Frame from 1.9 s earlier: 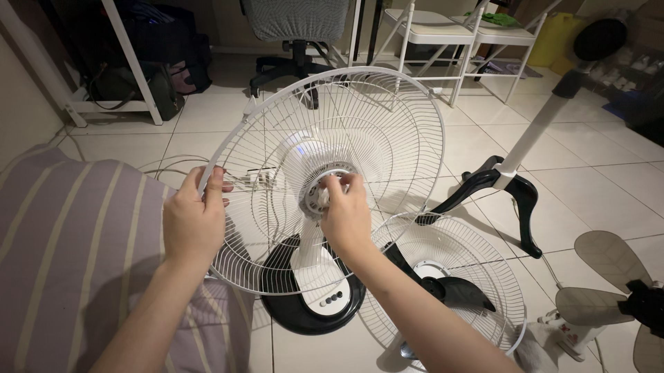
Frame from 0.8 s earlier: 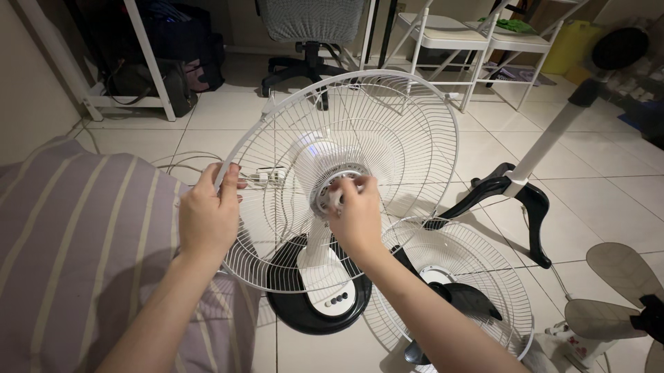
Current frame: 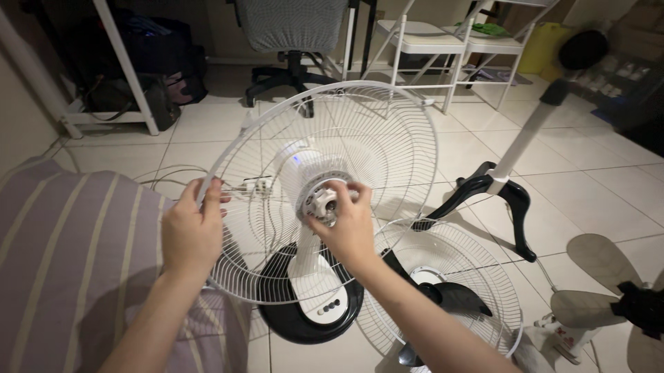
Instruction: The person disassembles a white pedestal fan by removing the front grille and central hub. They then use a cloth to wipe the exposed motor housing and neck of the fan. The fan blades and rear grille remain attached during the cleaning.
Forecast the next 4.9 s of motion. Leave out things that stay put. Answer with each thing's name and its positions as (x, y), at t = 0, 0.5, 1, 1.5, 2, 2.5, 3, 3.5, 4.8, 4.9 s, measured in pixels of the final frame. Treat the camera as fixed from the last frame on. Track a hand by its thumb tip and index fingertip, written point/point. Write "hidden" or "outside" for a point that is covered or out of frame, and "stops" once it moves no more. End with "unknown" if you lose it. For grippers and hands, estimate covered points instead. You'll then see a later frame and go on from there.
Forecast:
right hand: (311, 220)/(332, 187) (322, 217)/(321, 193) (318, 209)/(336, 183) (322, 200)/(345, 189) (329, 196)/(343, 199) (312, 206)/(349, 184) (317, 214)/(341, 190) (314, 205)/(345, 198) (311, 209)/(339, 191) (313, 219)/(330, 190)

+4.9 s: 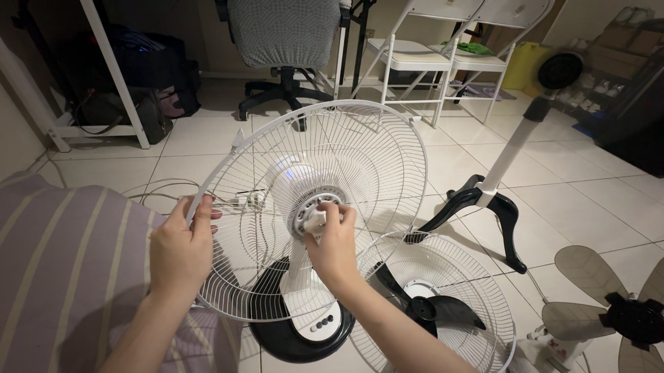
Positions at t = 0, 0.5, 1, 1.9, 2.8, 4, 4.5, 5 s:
white plastic lock nut: (319, 221) (323, 222) (337, 235) (347, 265) (370, 274) hidden hidden (398, 315)
left hand: (208, 199)/(210, 206) (208, 201)/(209, 206) (228, 214)/(176, 186) (342, 260)/(343, 268) (355, 267)/(360, 270) (322, 258)/(321, 264) (283, 238)/(281, 235) (304, 240)/(310, 251)
right hand: (306, 234)/(323, 204) (323, 237)/(321, 217) (338, 252)/(338, 222) (371, 264)/(354, 273) (394, 272)/(388, 280) (365, 315)/(376, 323) (356, 246)/(352, 251) (311, 218)/(333, 226)

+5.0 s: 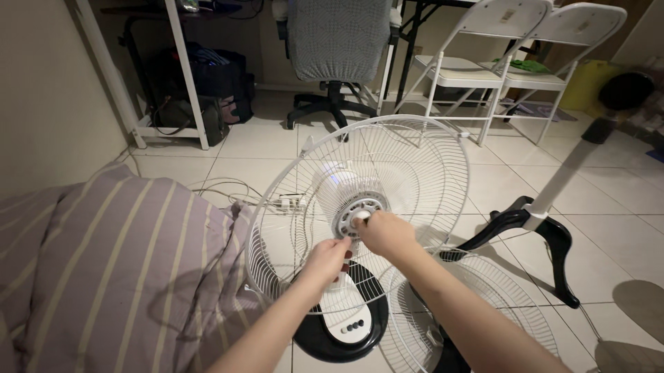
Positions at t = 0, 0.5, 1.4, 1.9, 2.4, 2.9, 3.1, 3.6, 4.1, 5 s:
left hand: (348, 239)/(352, 250) (346, 223)/(356, 233) (363, 210)/(373, 215) (359, 212)/(367, 221) (341, 221)/(350, 230) (340, 226)/(345, 233) (340, 226)/(345, 233) (338, 226)/(342, 235) (340, 227)/(345, 235) (352, 217)/(355, 222)
right hand: (355, 220)/(374, 230) (354, 216)/(364, 234) (378, 208)/(375, 218) (379, 210)/(375, 216) (393, 197)/(384, 213) (362, 213)/(372, 214) (385, 189)/(391, 198) (408, 182)/(411, 184) (359, 228)/(368, 214) (359, 215)/(373, 216)

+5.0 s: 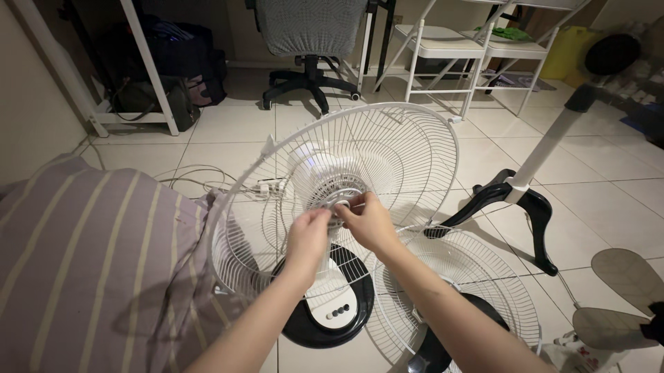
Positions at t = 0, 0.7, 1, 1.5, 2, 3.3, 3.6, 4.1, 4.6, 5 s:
white rear fan grille with open hub: (334, 200) (335, 207) (338, 206) (346, 224) (366, 245) (458, 256) (510, 230) (470, 241) (429, 253) (417, 251)
white fan body with round black base: (326, 253) (326, 253) (326, 253) (326, 253) (326, 253) (326, 253) (326, 253) (321, 240) (324, 229) (322, 213)
left hand: (326, 209)/(331, 214) (240, 199)/(231, 188) (237, 195)/(231, 183) (264, 187)/(257, 172) (306, 201)/(299, 181) (272, 193)/(285, 202) (302, 228)/(288, 220) (311, 179)/(321, 206) (307, 162)/(317, 178) (299, 139)/(312, 152)
right hand: (335, 206)/(352, 205) (336, 207)/(351, 205) (336, 210)/(350, 201) (339, 221)/(357, 209) (374, 208)/(372, 211) (476, 203)/(443, 226) (479, 171)/(449, 196) (453, 194)/(430, 210) (424, 212)/(417, 225) (412, 217)/(428, 229)

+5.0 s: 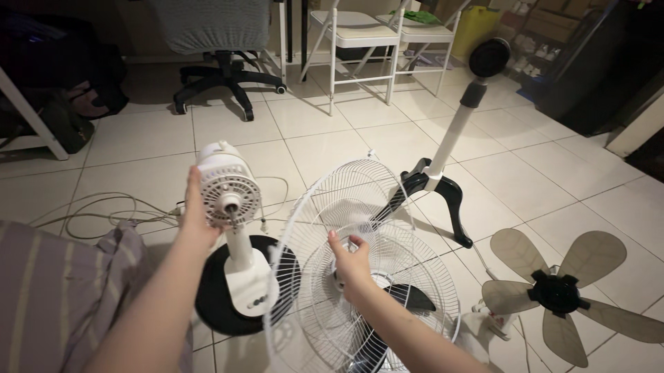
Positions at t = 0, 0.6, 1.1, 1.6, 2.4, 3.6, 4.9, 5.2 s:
white rear fan grille with open hub: (342, 267) (345, 277) (320, 288) (265, 353) (265, 360) (273, 348) (269, 367) (267, 364)
white plastic lock nut: hidden hidden hidden hidden (356, 319) (361, 321) (375, 327) (371, 339)
white front fan grille: (384, 290) (384, 290) (384, 290) (384, 290) (386, 301) (377, 298) (387, 302) (379, 314)
black three-blade propeller: (382, 303) (382, 303) (382, 303) (382, 303) (382, 303) (373, 288) (377, 293) (370, 306)
left hand: (191, 170)/(216, 178) (241, 263)/(253, 272) (233, 296)/(245, 292) (166, 370)/(180, 364) outside outside outside outside
right hand: (332, 234)/(353, 240) (332, 245)/(359, 254) (319, 251)/(342, 253) (388, 310)/(382, 300) (388, 350)/(361, 328) (416, 363)/(400, 358) (447, 356)/(435, 346) (442, 356)/(425, 333)

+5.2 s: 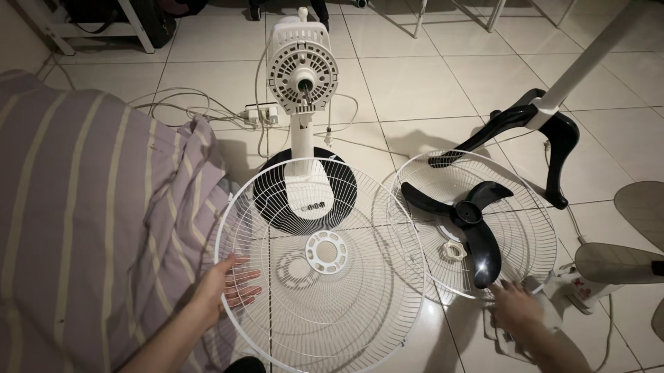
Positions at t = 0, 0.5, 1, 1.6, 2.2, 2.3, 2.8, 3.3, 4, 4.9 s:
white rear fan grille with open hub: (322, 261) (305, 265) (283, 269) (268, 278) (319, 279) (330, 278) (361, 269) (374, 256) stops
white plastic lock nut: (452, 251) (452, 251) (452, 251) (452, 251) (452, 251) (452, 251) (452, 251) (491, 236) (495, 251) (495, 251)
white front fan grille: (475, 225) (475, 225) (475, 225) (475, 225) (475, 225) (475, 225) (475, 225) (510, 212) (508, 225) (508, 225)
black three-blade propeller: (467, 214) (467, 214) (467, 214) (467, 214) (467, 214) (467, 214) (467, 214) (506, 202) (507, 216) (507, 216)
dirty off-white cloth: (529, 321) (529, 321) (529, 321) (529, 321) (529, 321) (529, 321) (529, 321) (529, 321) (520, 338) (375, 226)
left hand: (232, 257)/(248, 261) (216, 258)/(234, 264) (191, 250)/(209, 258) (173, 251)/(190, 263) (243, 240)/(247, 253) (253, 239)/(255, 259) (289, 243)/(289, 264) (308, 237)/(301, 234) (316, 243)/(300, 231) (342, 176)/(343, 173)
right hand: (501, 304)/(486, 278) (405, 289)/(417, 268) (391, 304)/(392, 296) (378, 313)/(381, 316) (419, 306)/(419, 314) (427, 306)/(429, 318) (447, 287)/(456, 289) (474, 296)/(471, 285) (504, 311)/(512, 312) (443, 104)/(413, 80)

